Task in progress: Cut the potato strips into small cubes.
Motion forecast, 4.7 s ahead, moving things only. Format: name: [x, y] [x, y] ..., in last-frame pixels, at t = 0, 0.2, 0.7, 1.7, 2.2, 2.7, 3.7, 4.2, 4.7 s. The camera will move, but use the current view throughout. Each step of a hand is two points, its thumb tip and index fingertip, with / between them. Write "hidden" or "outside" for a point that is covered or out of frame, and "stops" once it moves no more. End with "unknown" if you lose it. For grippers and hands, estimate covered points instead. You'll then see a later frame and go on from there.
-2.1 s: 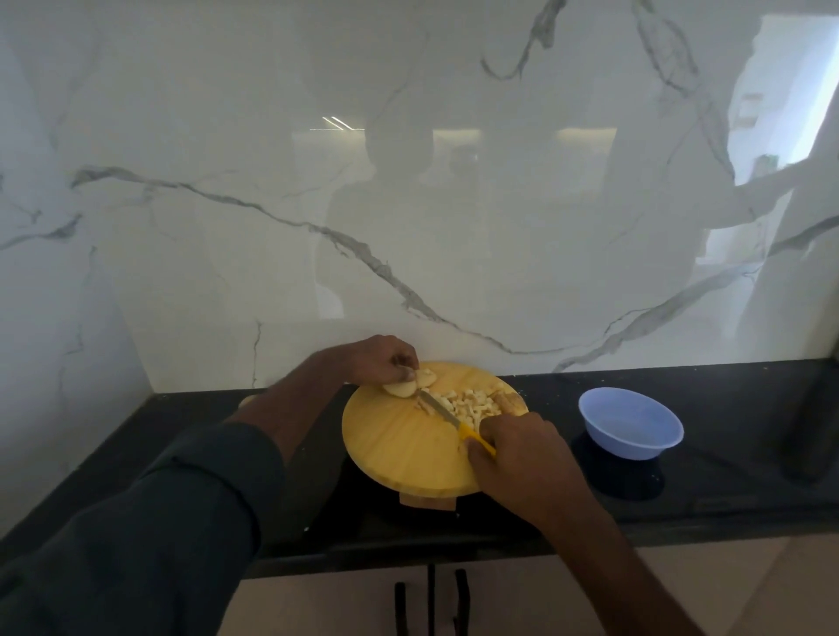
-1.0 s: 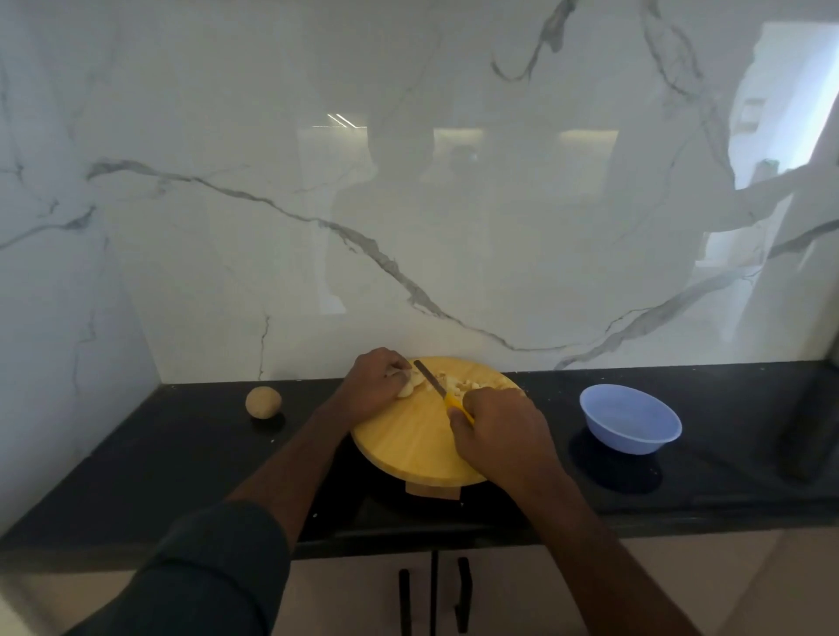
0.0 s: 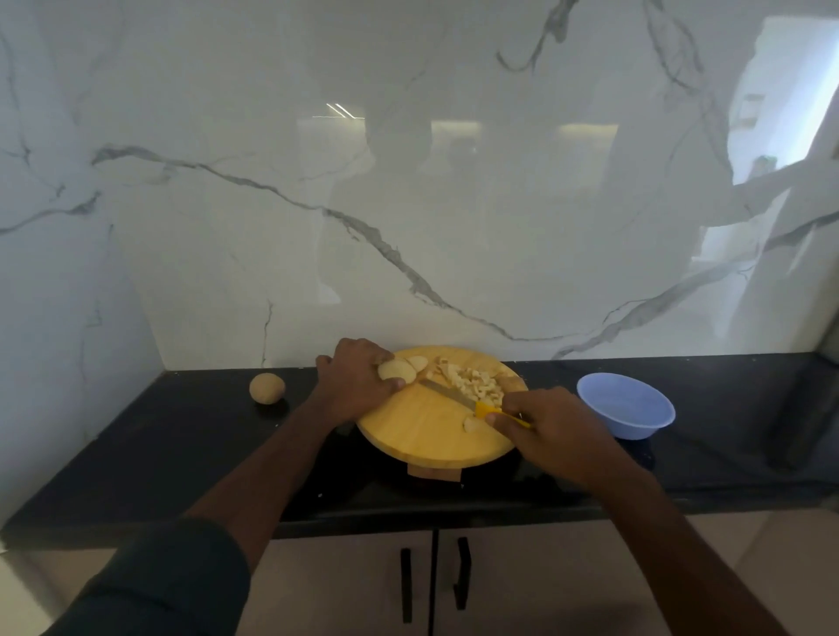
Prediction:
yellow-handled knife: [476, 407] [481, 408] [498, 405] [483, 390] [470, 397] [448, 420] [449, 425] [448, 406] [431, 409]
pale potato slice: [397, 372] [398, 373] [399, 372] [402, 372] [414, 400] [410, 399] [419, 402] [417, 400] [411, 401]
left hand: [406, 377]/[394, 352] [406, 377]/[397, 356] [415, 376]/[403, 354] [411, 374]/[412, 364] [418, 401]/[408, 380] [413, 411]/[411, 379] [422, 407]/[441, 397] [422, 411]/[427, 357] [423, 410]/[429, 366]
right hand: [489, 414]/[522, 435] [496, 412]/[516, 430] [519, 415]/[546, 434] [500, 396]/[515, 409] [484, 407]/[488, 413] [457, 427]/[445, 393] [457, 458]/[447, 405] [454, 423]/[450, 386] [436, 432]/[433, 385]

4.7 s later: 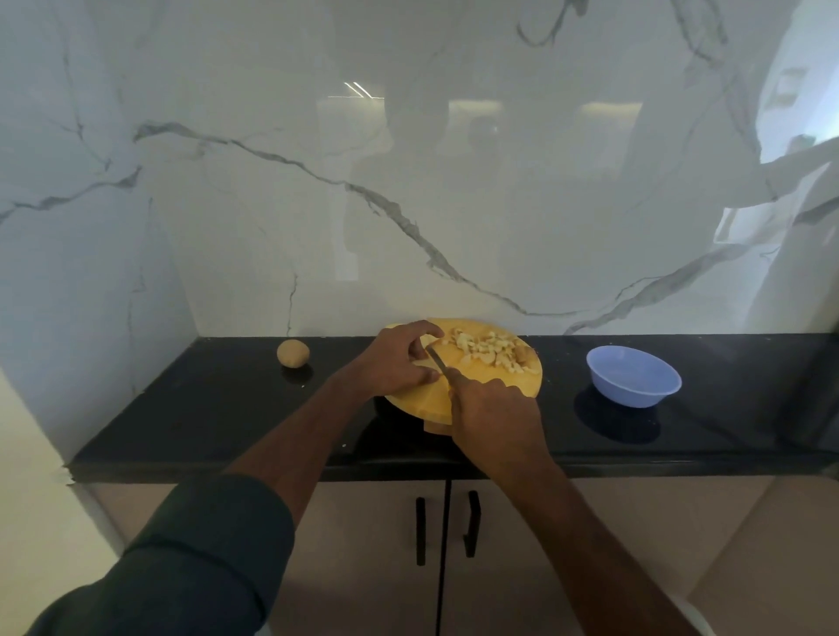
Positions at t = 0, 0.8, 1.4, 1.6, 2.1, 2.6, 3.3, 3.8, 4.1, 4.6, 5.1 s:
yellow-handled knife: [446, 371] [471, 381] [441, 371] [440, 374] [452, 386] [491, 390] [461, 372] [454, 369] [463, 382] [464, 367] [451, 371]
pale potato slice: [427, 366] [431, 366] [423, 365] [423, 365] [419, 362] [445, 364] [445, 365] [447, 367] [447, 367] [445, 365] [453, 365]
left hand: [438, 374]/[444, 334] [435, 378]/[428, 338] [432, 376]/[423, 344] [430, 376]/[423, 345] [411, 371]/[421, 341] [445, 359]/[453, 352] [450, 363]/[438, 367] [447, 363]/[444, 371] [450, 361]/[442, 365] [441, 364]/[435, 364] [434, 362]/[440, 367]
right hand: [451, 392]/[449, 350] [480, 393]/[471, 358] [446, 389]/[444, 352] [437, 392]/[439, 357] [465, 412]/[455, 368] [499, 401]/[490, 369] [469, 391]/[466, 354] [462, 393]/[459, 350] [471, 414]/[465, 363] [471, 379]/[467, 350] [449, 388]/[453, 357]

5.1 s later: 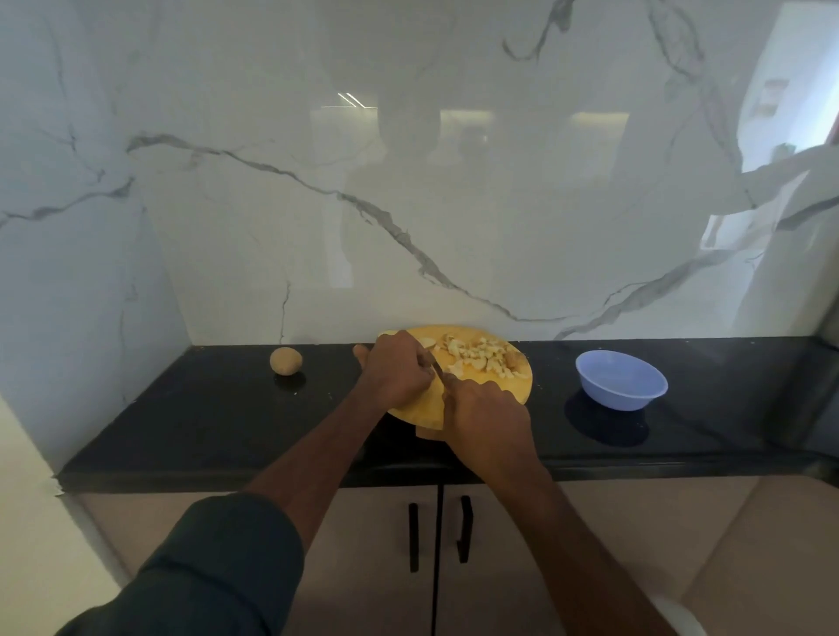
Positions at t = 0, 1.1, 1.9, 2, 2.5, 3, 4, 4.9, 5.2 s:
yellow-handled knife: [442, 376] [468, 384] [449, 381] [447, 378] [441, 376] [436, 374] [439, 382] stops
pale potato slice: hidden [405, 360] [411, 369] [412, 370] [423, 374] stops
left hand: [426, 368]/[431, 373] [408, 345]/[415, 344] [421, 383]/[403, 366] [431, 378]/[412, 366] [432, 376]/[422, 349] [436, 373]/[430, 353] [438, 374]/[438, 359] [434, 375]/[420, 345] [436, 374]/[422, 343]
right hand: [441, 393]/[444, 363] [482, 406]/[467, 363] [459, 393]/[451, 363] [454, 389]/[447, 359] [447, 388]/[444, 356] [443, 389]/[439, 363] [445, 399]/[441, 371] [445, 388]/[442, 363] [445, 389]/[440, 363]

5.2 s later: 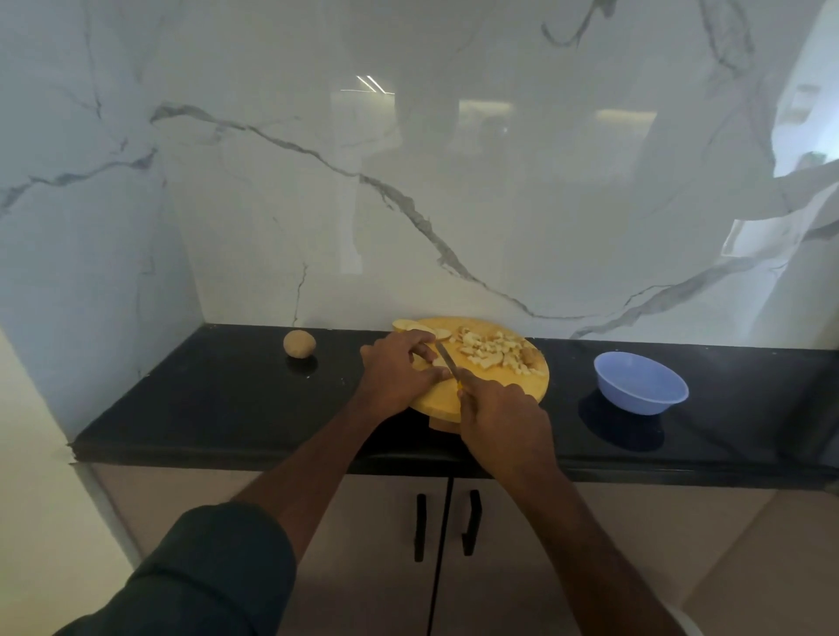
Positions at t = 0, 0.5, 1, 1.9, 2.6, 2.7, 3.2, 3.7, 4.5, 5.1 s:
yellow-handled knife: [456, 374] [453, 372] [486, 400] [450, 370] [475, 400] [486, 391] [455, 379] [454, 380] [451, 382] [479, 386]
left hand: [452, 366]/[439, 334] [450, 364]/[448, 344] [451, 370]/[437, 341] [443, 371]/[436, 347] [445, 370]/[433, 343] [443, 370]/[432, 344] [436, 370]/[428, 349] [438, 369]/[431, 348] [438, 369]/[435, 354] [442, 366]/[432, 346]
right hand: [462, 381]/[458, 355] [456, 389]/[455, 360] [495, 408]/[483, 376] [455, 380]/[449, 359] [484, 406]/[471, 383] [496, 393]/[482, 375] [460, 381]/[455, 355] [459, 386]/[455, 358] [451, 386]/[448, 364] [485, 395]/[475, 366]

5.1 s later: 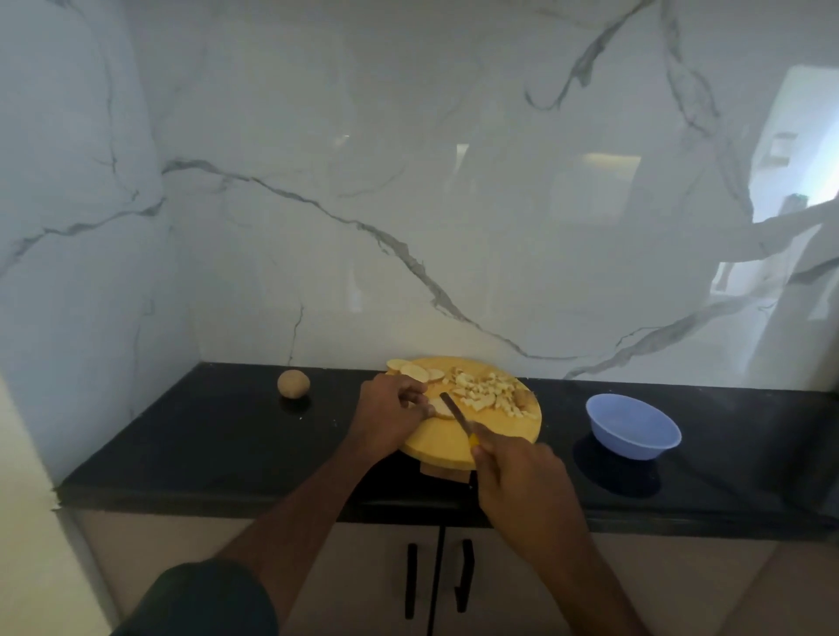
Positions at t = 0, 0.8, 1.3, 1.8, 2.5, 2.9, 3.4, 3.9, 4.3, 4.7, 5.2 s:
yellow-handled knife: [469, 431] [490, 429] [475, 418] [462, 415] [463, 413] [461, 413] [456, 416] [480, 428] [462, 411] [452, 408] [450, 411]
left hand: [435, 408]/[425, 388] [465, 399]/[435, 381] [439, 406]/[435, 378] [440, 405]/[441, 381] [445, 407]/[444, 382] [446, 407]/[448, 381] [442, 402]/[449, 384] [447, 402]/[449, 393] [441, 408]/[437, 390] stops
right hand: [475, 440]/[466, 410] [496, 432]/[489, 407] [480, 426]/[473, 396] [469, 428]/[466, 396] [468, 422]/[465, 395] [465, 420]/[460, 397] [460, 433]/[456, 406] [487, 434]/[479, 406] [467, 417]/[462, 392] [458, 415]/[454, 391] [453, 422]/[451, 405]

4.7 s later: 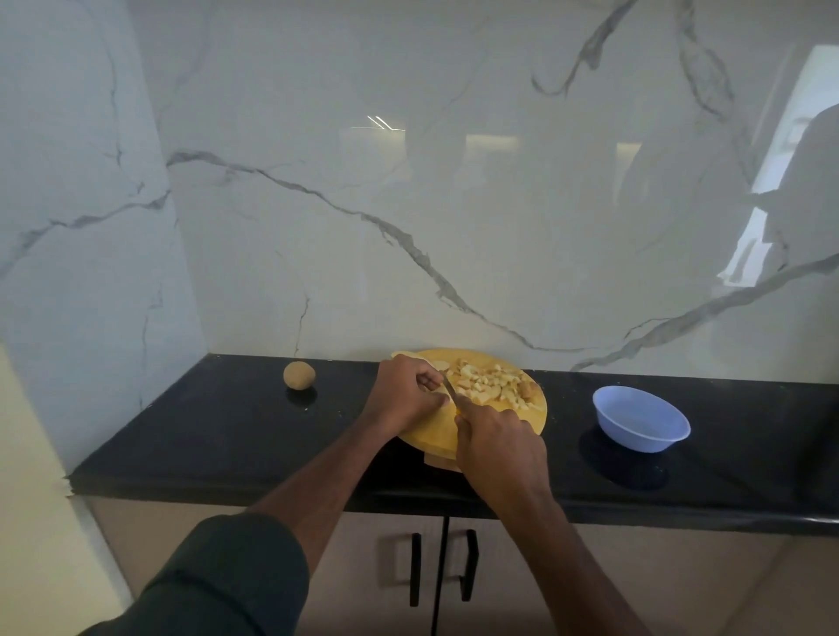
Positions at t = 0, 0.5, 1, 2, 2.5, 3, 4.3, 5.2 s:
yellow-handled knife: [456, 400] [454, 403] [468, 414] [453, 402] [454, 417] [465, 405] [444, 409] [466, 404]
pale potato slice: [443, 391] [444, 394] [444, 394] [441, 392] [443, 395] [439, 392] [445, 392] [461, 389]
left hand: [446, 400]/[444, 382] [444, 401]/[443, 384] [444, 398]/[442, 380] [438, 400]/[439, 382] [441, 394]/[440, 384] [431, 401]/[436, 384] [435, 396]/[434, 381] [426, 363]/[432, 348]
right hand: [462, 407]/[458, 383] [457, 414]/[455, 396] [481, 424]/[472, 398] [456, 405]/[450, 396] [459, 428]/[454, 409] [469, 409]/[463, 386] [444, 420]/[443, 405] [478, 433]/[467, 386]

